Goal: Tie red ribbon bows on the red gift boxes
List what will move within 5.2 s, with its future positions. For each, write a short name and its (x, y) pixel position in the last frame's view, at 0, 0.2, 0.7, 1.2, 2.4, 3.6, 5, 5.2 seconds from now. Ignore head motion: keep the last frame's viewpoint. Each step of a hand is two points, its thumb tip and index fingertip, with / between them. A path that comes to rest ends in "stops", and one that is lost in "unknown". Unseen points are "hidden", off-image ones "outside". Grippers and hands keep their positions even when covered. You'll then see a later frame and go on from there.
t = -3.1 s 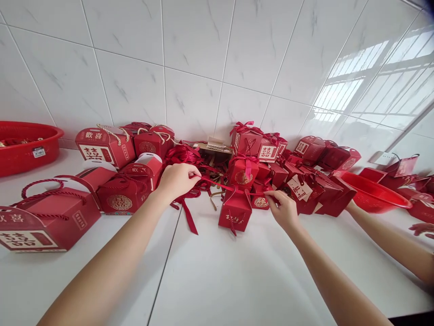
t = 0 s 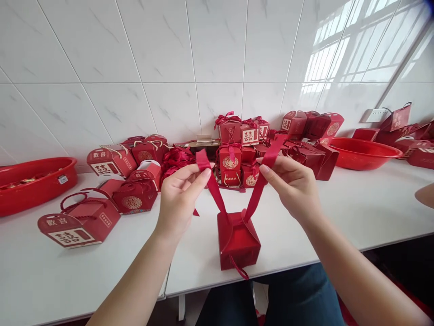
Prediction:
red gift box with cord loop: (238, 241) (237, 244) (238, 249) (241, 248) (233, 241) (234, 240) (239, 237) (236, 226)
red satin ribbon: (237, 213) (235, 212) (238, 214) (240, 212) (232, 207) (235, 227) (235, 221) (236, 218)
left hand: (210, 173)/(209, 164) (218, 164)/(219, 157) (226, 152)/(227, 152) (220, 156)/(221, 154) (229, 196)/(232, 184) (220, 229)/(215, 221) (228, 224)/(239, 224) (226, 227)/(240, 218)
right hand: (262, 167)/(257, 166) (260, 160)/(253, 165) (265, 157)/(259, 169) (271, 155)/(262, 165) (248, 200)/(234, 201) (256, 223)/(261, 223) (238, 220)/(241, 226) (237, 226)/(237, 229)

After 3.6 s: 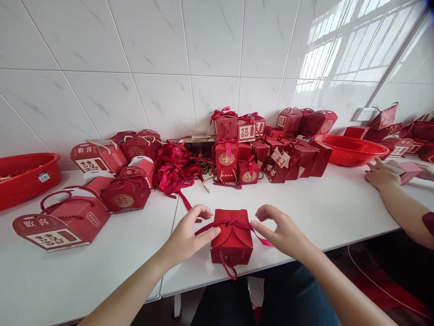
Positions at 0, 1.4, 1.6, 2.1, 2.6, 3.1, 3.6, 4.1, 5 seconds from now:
red gift box with cord loop: (231, 237) (236, 234) (233, 223) (233, 229) (232, 230) (233, 229) (234, 229) (232, 232) (243, 228)
red satin ribbon: (232, 224) (232, 218) (232, 215) (232, 214) (230, 215) (231, 216) (234, 217) (232, 219) (244, 216)
left hand: (216, 227)/(212, 219) (225, 222)/(236, 221) (223, 224)/(237, 215) (227, 219)/(236, 222) (225, 216)/(233, 222) (227, 218)/(234, 221) (215, 212)/(215, 219) (219, 215)/(213, 224) (228, 216)/(226, 227)
right hand: (253, 220)/(258, 220) (236, 217)/(239, 223) (234, 223)/(234, 226) (235, 225)/(239, 219) (236, 224)/(236, 220) (236, 224)/(238, 224) (258, 220)/(258, 219) (257, 222)/(260, 222) (246, 269)/(269, 216)

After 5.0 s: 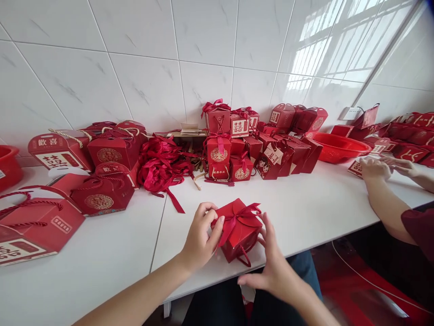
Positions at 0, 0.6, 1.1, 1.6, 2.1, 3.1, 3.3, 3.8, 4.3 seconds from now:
red gift box with cord loop: (237, 230) (292, 204) (296, 200) (299, 201) (299, 162) (264, 164) stops
red satin ribbon: (237, 217) (298, 195) (299, 192) (300, 194) (304, 154) (264, 158) stops
small red box with bow and gold emblem: (241, 168) (241, 168) (242, 163) (252, 184) (247, 181) (243, 176) stops
left hand: (221, 218)/(218, 230) (242, 179)/(240, 165) (253, 164)/(247, 156) (259, 188)/(253, 163) (250, 185)/(247, 166) (242, 181)/(239, 162) (241, 182)/(234, 161) (242, 183)/(234, 167) (243, 183)/(240, 168)
right hand: (239, 274)/(263, 216) (280, 217)/(315, 200) (283, 215)/(313, 199) (285, 214)/(316, 199) (284, 174)/(321, 160) (260, 166)/(270, 160) (262, 167)/(267, 162) (261, 171)/(262, 173) (261, 172)/(261, 174)

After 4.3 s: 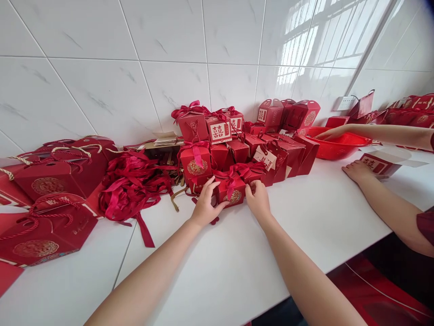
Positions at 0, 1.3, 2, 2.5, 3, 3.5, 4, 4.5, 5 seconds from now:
small red box with bow and gold emblem: (230, 189) (225, 178) stops
left hand: (227, 201)/(221, 183) (231, 202)/(231, 189) (231, 201)/(233, 195) (232, 201)/(234, 198) (226, 198)/(229, 204) stops
right hand: (248, 185)/(249, 186) (247, 186)/(255, 175) (237, 194)/(249, 180) (236, 194)/(248, 179) (252, 185)/(253, 178) (295, 175)/(301, 174) (312, 161)/(320, 161) (317, 160)/(323, 161) (306, 165)/(312, 164)

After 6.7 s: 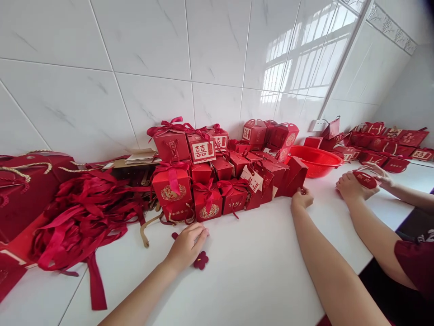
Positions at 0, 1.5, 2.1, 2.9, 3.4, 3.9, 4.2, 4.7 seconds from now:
red triangular box with couple picture and tag: (252, 186) (254, 185) (264, 236) (242, 252) stops
red gift box with gold corner: (265, 183) (265, 183) (265, 183) (261, 182) (259, 182) (260, 186) (257, 184) (255, 182)
left hand: (207, 229)/(209, 239) (264, 201)/(260, 190) (270, 236)/(265, 230) (223, 270)/(234, 246) stops
right hand: (301, 185)/(305, 185) (302, 195)/(305, 193) (287, 193)/(288, 191) unknown

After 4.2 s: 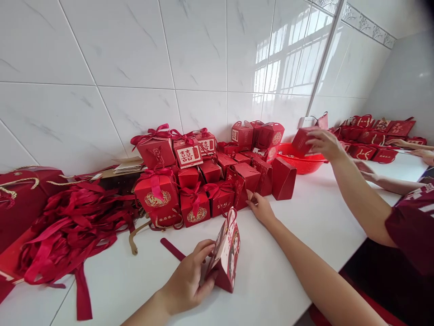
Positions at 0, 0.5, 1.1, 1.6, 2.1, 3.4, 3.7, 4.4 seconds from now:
red triangular box with couple picture and tag: (227, 254) (230, 251) (231, 246) (228, 250) (229, 249) (288, 204) (271, 141) hidden
red tapered gift box: (283, 178) (283, 178) (283, 178) (281, 178) (266, 174) (236, 176) stops
left hand: (210, 272)/(217, 247) (209, 271)/(216, 246) (208, 272)/(216, 246) (209, 273)/(215, 246) (208, 271)/(214, 247) (223, 311)/(225, 263) (219, 301)/(216, 259) (223, 303)/(222, 262)
right hand: (246, 199)/(250, 202) (258, 186)/(270, 180) (252, 197)/(256, 188) (280, 184)/(303, 178) (266, 187)/(274, 180) (311, 220)/(320, 203) (276, 147)/(285, 129) unknown

